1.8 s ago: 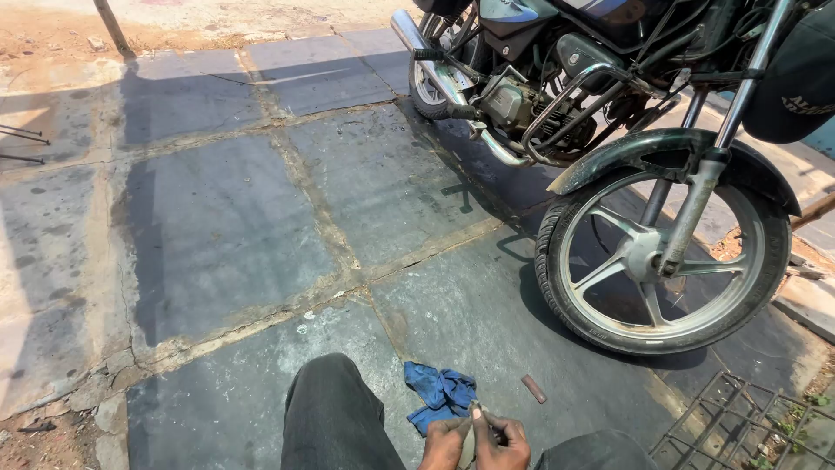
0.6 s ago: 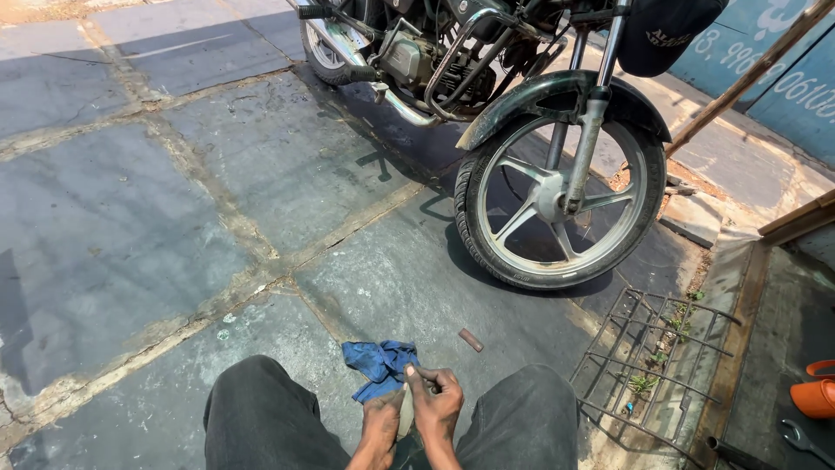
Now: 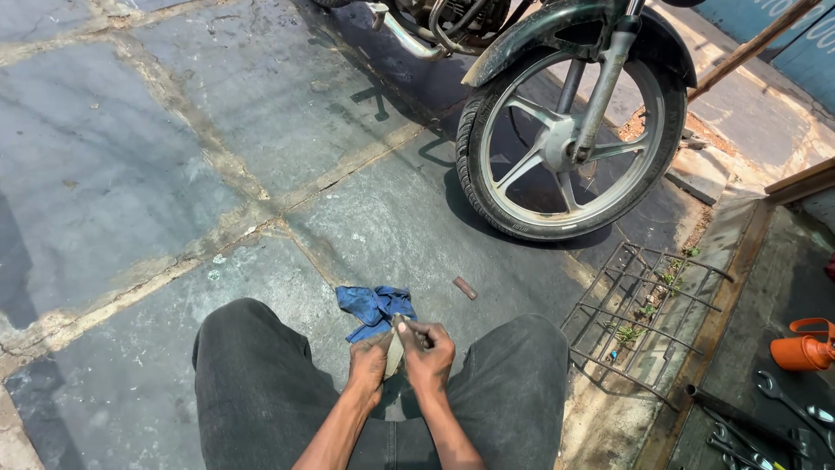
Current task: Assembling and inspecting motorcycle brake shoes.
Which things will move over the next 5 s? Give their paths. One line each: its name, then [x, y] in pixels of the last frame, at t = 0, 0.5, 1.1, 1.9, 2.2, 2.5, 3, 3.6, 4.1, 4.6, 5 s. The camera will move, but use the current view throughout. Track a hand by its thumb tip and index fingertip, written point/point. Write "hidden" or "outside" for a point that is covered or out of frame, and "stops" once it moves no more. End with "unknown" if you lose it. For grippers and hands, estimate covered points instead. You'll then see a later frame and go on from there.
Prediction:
small dark sandpaper piece: [420, 338] [416, 339] [422, 334] [419, 339] [424, 336] [422, 335] [414, 355] [418, 349] [421, 334] [428, 337] [418, 349]
right hand: [402, 326]/[408, 323] [396, 328]/[401, 328] [405, 320]/[408, 323] [403, 328]/[408, 328] [405, 326]/[410, 326] [403, 322]/[408, 325] [394, 340]/[400, 336] [400, 337]/[406, 337] [402, 322]/[408, 324] [408, 324]/[411, 324] [398, 338]/[405, 339]

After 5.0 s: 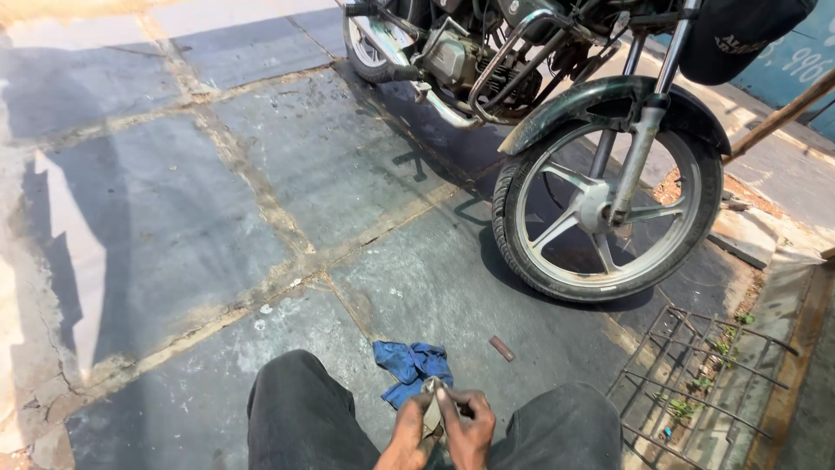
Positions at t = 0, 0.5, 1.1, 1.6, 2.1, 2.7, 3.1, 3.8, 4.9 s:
curved metal brake shoe: [432, 411] [433, 412] [429, 400] [428, 397] [430, 406] [427, 387] [429, 393] [425, 400] [422, 394]
small dark sandpaper piece: [462, 409] [460, 400] [452, 406] [452, 418] [460, 398] [456, 398] [443, 401] [448, 411] [453, 413]
left hand: [434, 396]/[438, 400] [433, 394]/[437, 394] [427, 389]/[433, 392] [426, 390]/[434, 392] [432, 391]/[438, 394] [423, 377]/[426, 376] [424, 378]/[433, 381] [421, 386]/[432, 394] [415, 379]/[429, 392]
right hand: [441, 395]/[448, 397] [441, 387]/[446, 388] [431, 394]/[439, 394] [430, 410]/[438, 407] [442, 384]/[448, 387] [462, 386]/[462, 386] [445, 392]/[446, 389] [428, 399]/[436, 402] [431, 400]/[438, 403]

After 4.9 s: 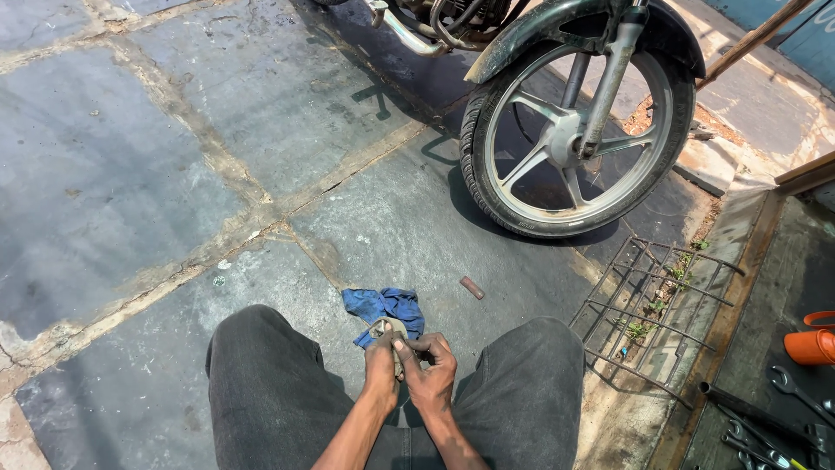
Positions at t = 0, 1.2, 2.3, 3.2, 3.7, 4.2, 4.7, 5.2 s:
right hand: [398, 345]/[405, 347] [397, 345]/[405, 349] [393, 347]/[403, 350] [439, 330]/[436, 334] [387, 353]/[395, 354] [396, 343]/[403, 349] stops

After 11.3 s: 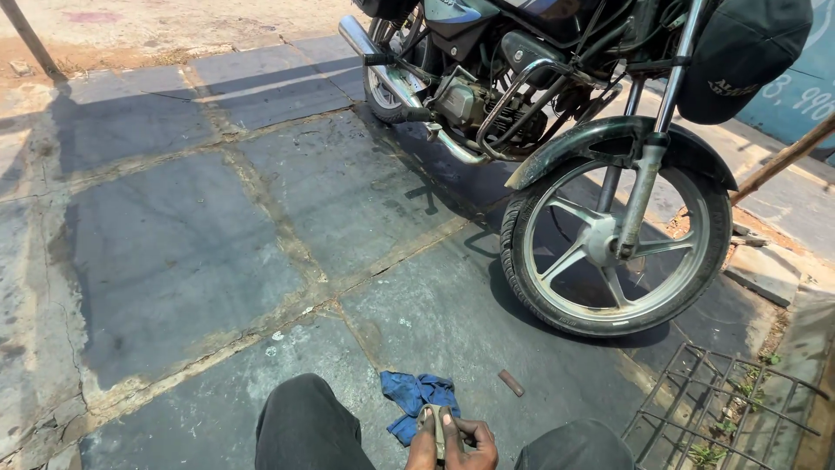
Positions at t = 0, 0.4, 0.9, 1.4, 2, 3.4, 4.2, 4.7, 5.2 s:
curved metal brake shoe: [436, 427] [455, 423] [445, 417] [433, 422] [447, 432] [454, 429] [452, 437] [448, 436] [446, 432]
small dark sandpaper piece: [465, 437] [473, 429] [463, 433] [463, 440] [477, 435] [481, 443] [478, 433] stops
left hand: [432, 446]/[449, 449] [461, 419]/[458, 425] [426, 398]/[457, 410] [417, 399]/[444, 421] [437, 410]/[442, 445] [458, 438]/[455, 419] [469, 445]/[460, 419] [460, 448]/[456, 419] [459, 439]/[455, 420]
right hand: [447, 421]/[453, 428] [481, 421]/[476, 419] [469, 425]/[468, 425] [456, 433]/[460, 428] [459, 420]/[461, 425] [461, 422]/[465, 426] [463, 415]/[466, 422] stops

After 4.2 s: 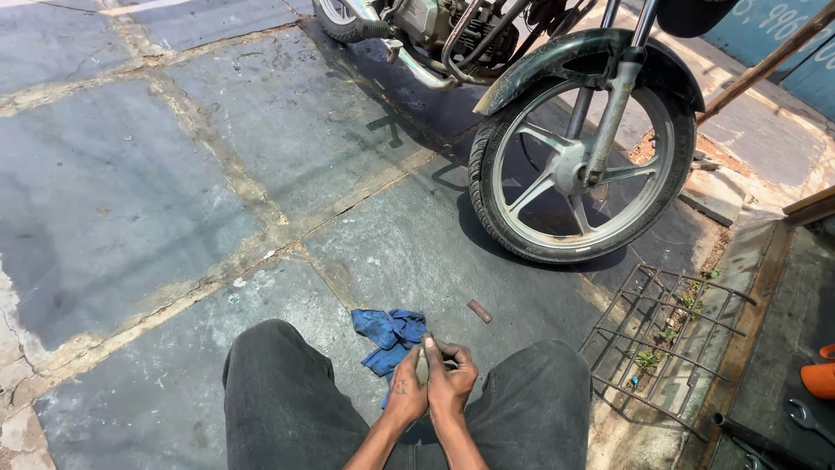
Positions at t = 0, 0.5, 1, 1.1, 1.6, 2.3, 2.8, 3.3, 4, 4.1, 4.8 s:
right hand: [431, 344]/[434, 350] [428, 346]/[433, 351] [430, 342]/[431, 348] [423, 348]/[429, 352] [436, 336]/[437, 342] [425, 347]/[432, 352] [424, 335]/[430, 338] [413, 353]/[420, 354] [427, 347]/[433, 351] [429, 337]/[434, 344] [437, 344]/[440, 349]

